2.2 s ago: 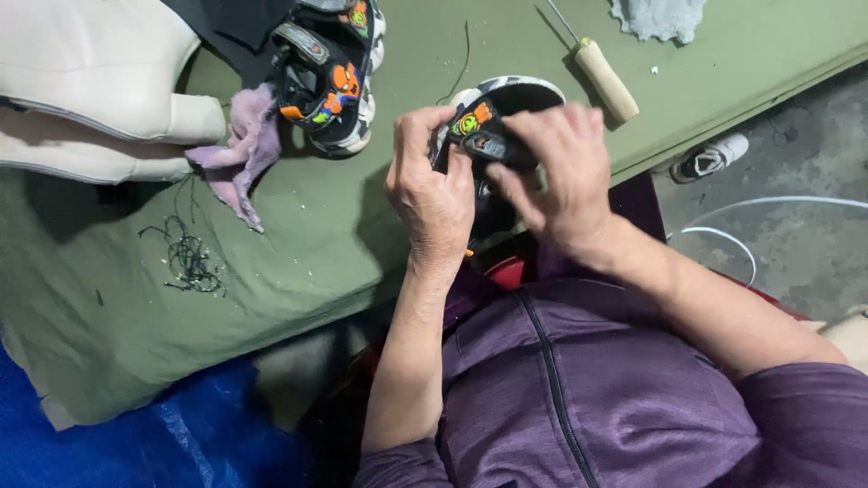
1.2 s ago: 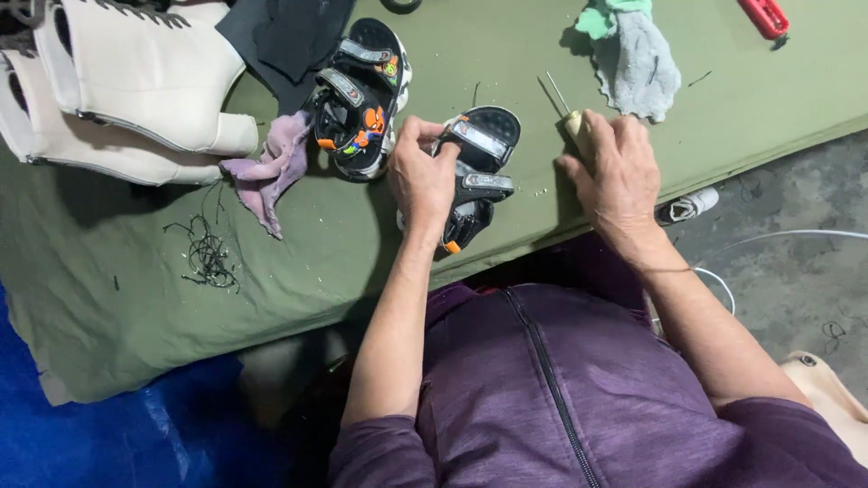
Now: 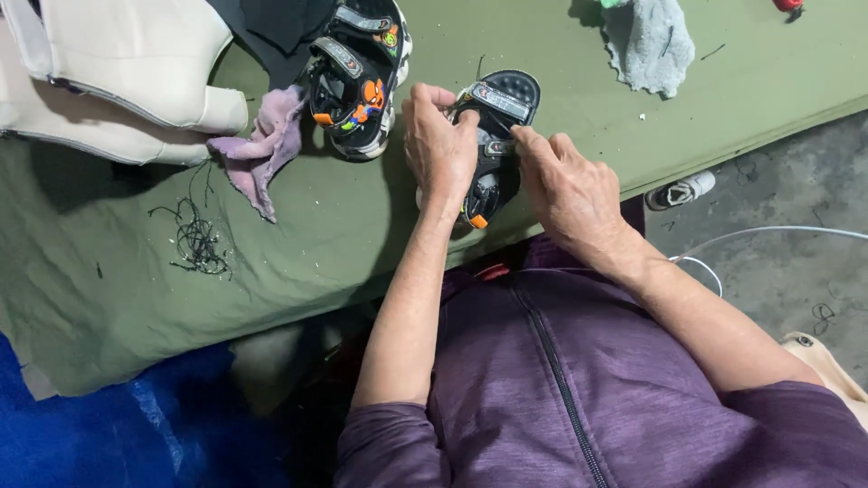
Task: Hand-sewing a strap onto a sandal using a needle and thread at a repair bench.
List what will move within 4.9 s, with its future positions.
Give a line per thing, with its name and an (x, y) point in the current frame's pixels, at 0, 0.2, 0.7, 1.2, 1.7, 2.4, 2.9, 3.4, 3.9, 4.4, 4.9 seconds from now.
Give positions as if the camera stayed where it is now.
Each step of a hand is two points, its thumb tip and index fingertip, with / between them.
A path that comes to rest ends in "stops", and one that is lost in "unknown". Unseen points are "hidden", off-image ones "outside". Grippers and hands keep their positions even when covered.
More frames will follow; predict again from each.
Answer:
black child's sandal with orange decorations: (488, 149) (491, 150) (486, 139) (483, 137) (485, 134) (480, 139) (479, 142) (497, 133) (477, 132) (515, 177) (509, 177)
wooden-handled sewing awl: (532, 152) (532, 150) (526, 123) (522, 118) (534, 114) (523, 121) (513, 128) (541, 133) (542, 154) (527, 72) (515, 67)
black sewing thread strand: (479, 68) (479, 68) (479, 68) (479, 68) (479, 68) (479, 68) (479, 68) (479, 68) (479, 68) (479, 68) (487, 102)
left hand: (465, 117)/(448, 101) (467, 118)/(450, 102) (461, 120)/(443, 98) (462, 103)/(448, 99) (458, 92)/(451, 88) (460, 112)/(451, 97) (456, 126)/(437, 121) (480, 116)/(448, 98) (450, 114)/(419, 85) (499, 161)/(491, 118) (493, 153)/(481, 116)
right hand: (524, 156)/(520, 130) (522, 154)/(519, 128) (513, 120)/(512, 109) (514, 116)/(510, 103) (526, 113)/(524, 102) (517, 120)/(516, 105) (511, 129)/(505, 119) (541, 146)/(529, 121) (544, 170)/(542, 139) (505, 102)/(522, 119) (488, 100)/(504, 102)

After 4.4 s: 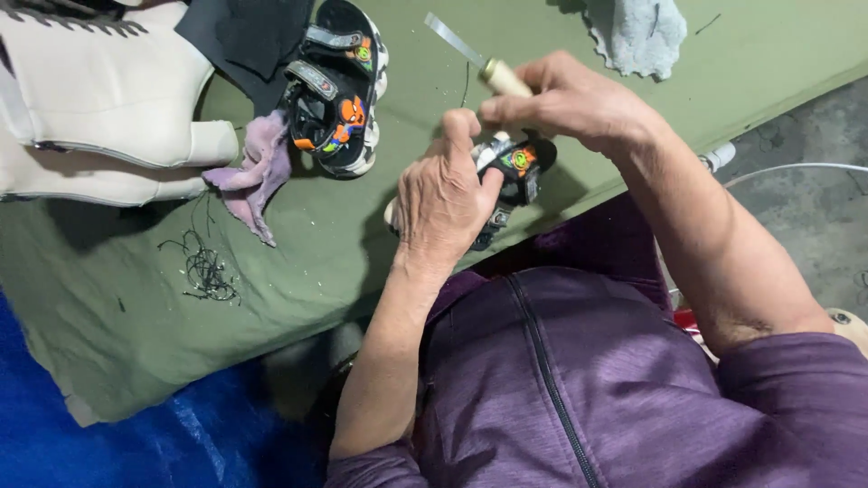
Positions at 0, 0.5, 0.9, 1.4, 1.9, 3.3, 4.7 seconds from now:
black child's sandal with orange decorations: (502, 186) (494, 186) (497, 189) (494, 195) (448, 163) (455, 168) (463, 173)
wooden-handled sewing awl: (502, 77) (488, 74) (495, 52) (486, 55) (504, 156) (491, 160) (492, 175)
black sewing thread strand: (465, 87) (467, 109) (470, 84) (459, 87) (404, 90) (407, 92) (403, 103)
left hand: (485, 170)/(468, 129) (477, 163)/(458, 128) (479, 164)/(470, 143) (473, 166)/(462, 151) (422, 133)/(409, 137) (430, 139)/(421, 139) (432, 150)/(418, 148)
right hand: (483, 110)/(503, 125) (465, 111)/(481, 111) (465, 86)/(486, 90) (459, 81)/(472, 85) (513, 167)/(499, 141) (492, 165)/(488, 157) (493, 168)/(489, 161)

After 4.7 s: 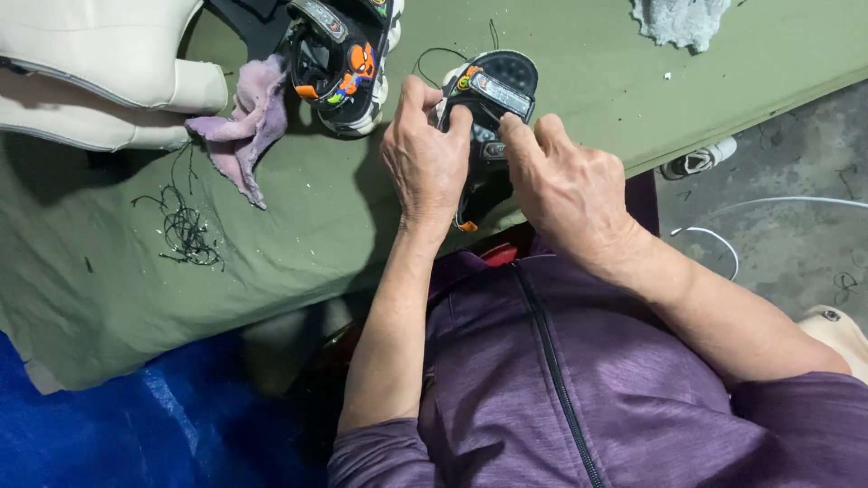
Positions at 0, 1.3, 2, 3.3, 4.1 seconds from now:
right hand: (519, 134)/(515, 125) (513, 127)/(518, 115) (514, 122)/(518, 117) (524, 122)/(530, 129) (531, 130)/(531, 134)

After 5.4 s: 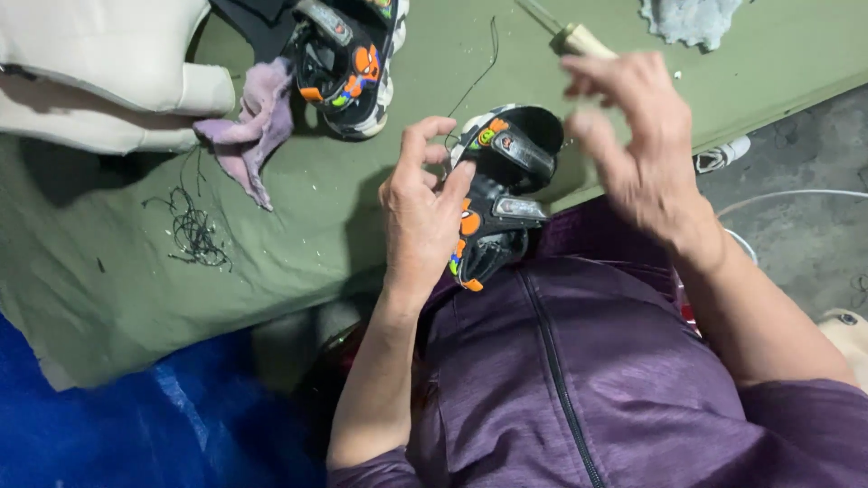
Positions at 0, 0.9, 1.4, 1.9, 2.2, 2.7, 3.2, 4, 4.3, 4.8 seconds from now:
black child's sandal with orange decorations: (496, 194) (536, 276) (516, 275) (482, 231) (450, 175) (450, 162) (450, 166) (487, 225) stops
wooden-handled sewing awl: (586, 45) (586, 45) (585, 63) (585, 85) (584, 100) (525, 138) (513, 141) (555, 208) (558, 207) (549, 209)
black sewing thread strand: (480, 77) (480, 77) (484, 145) (488, 99) (480, 76) (482, 76) (508, 94) (499, 96) stops
left hand: (468, 169)/(453, 132) (516, 236)/(509, 225) (494, 237)/(485, 234) (451, 191)/(446, 188) (419, 132)/(417, 120) (416, 122)/(421, 112) (416, 124)/(421, 110) (453, 167)/(458, 167) (453, 179)/(460, 173) (457, 179)/(463, 170)
right hand: (565, 117)/(564, 68) (565, 215)/(555, 185) (553, 205)/(548, 175) unknown

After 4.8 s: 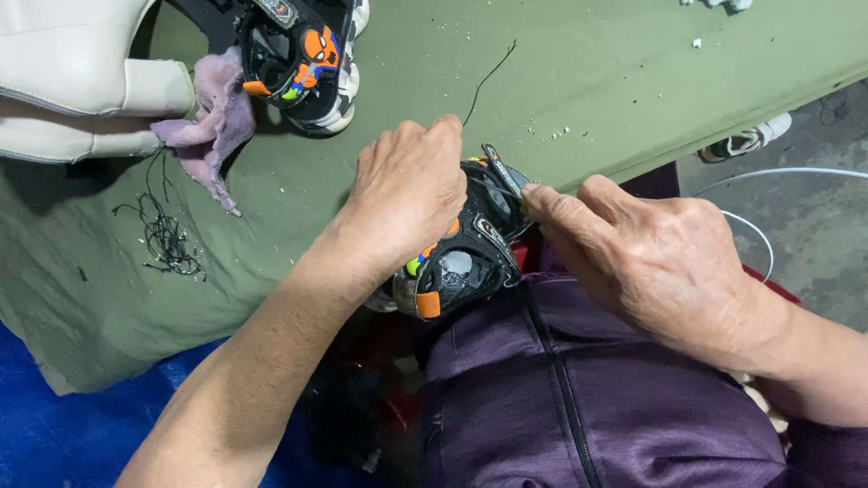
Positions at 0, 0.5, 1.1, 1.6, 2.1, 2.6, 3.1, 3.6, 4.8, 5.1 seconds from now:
black child's sandal with orange decorations: (468, 237) (470, 240) (463, 178) (456, 167) (455, 170) (451, 167) (452, 164) (453, 161) (451, 154) (445, 154)
wooden-handled sewing awl: (540, 209) (535, 213) (510, 172) (482, 159) (496, 172) (486, 163) (476, 161) (478, 156) (472, 146) (469, 143)
black sewing thread strand: (484, 81) (485, 78) (480, 40) stops
left hand: (427, 179)/(435, 167) (425, 178)/(436, 167) (439, 142)/(406, 128) (430, 144)/(405, 141) (429, 153)/(408, 154) (422, 140)/(396, 129) (426, 133)/(409, 127) (428, 129)/(411, 125) (416, 124)/(408, 120) (414, 123)/(406, 122)
right hand: (549, 224)/(533, 190) (552, 230)/(525, 192) (523, 183)/(500, 151) (484, 168)/(477, 136) (500, 185)/(491, 153) (494, 170)/(481, 144) (489, 176)/(465, 145) (491, 173)/(471, 149) (484, 161)/(461, 136) (477, 158)/(462, 134)

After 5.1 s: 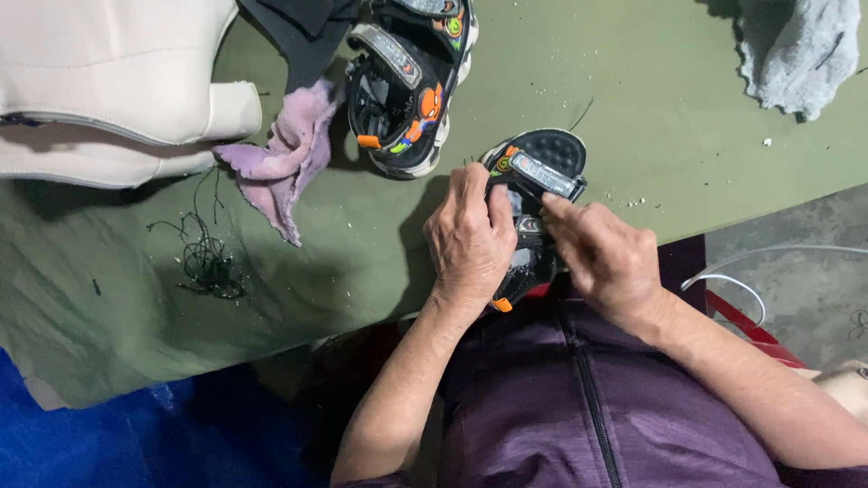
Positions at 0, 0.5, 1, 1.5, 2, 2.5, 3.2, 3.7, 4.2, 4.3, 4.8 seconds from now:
black child's sandal with orange decorations: (525, 217) (527, 217) (522, 208) (520, 207) (544, 222) (609, 230) (591, 222) (568, 207) (568, 199) stops
wooden-handled sewing awl: (556, 214) (572, 222) (554, 203) (551, 199) (577, 233) (642, 254) (659, 243) (611, 209) (608, 192) (607, 193) (596, 184)
left hand: (496, 183)/(488, 182) (496, 184)/(487, 182) (488, 180)/(484, 184) (488, 179)/(483, 188) (512, 193)/(504, 179) (584, 208)/(574, 187) (571, 202)/(542, 197) (548, 166)/(531, 158) stops
right hand: (557, 225)/(547, 203) (552, 221)/(541, 202) (563, 222)/(540, 204) (563, 220)/(531, 201) (563, 235)/(557, 213) (627, 250)/(635, 222) (630, 238)/(641, 210) (613, 217)/(600, 193) (615, 212)/(589, 185) (613, 207)/(591, 182) (606, 211)/(580, 180)

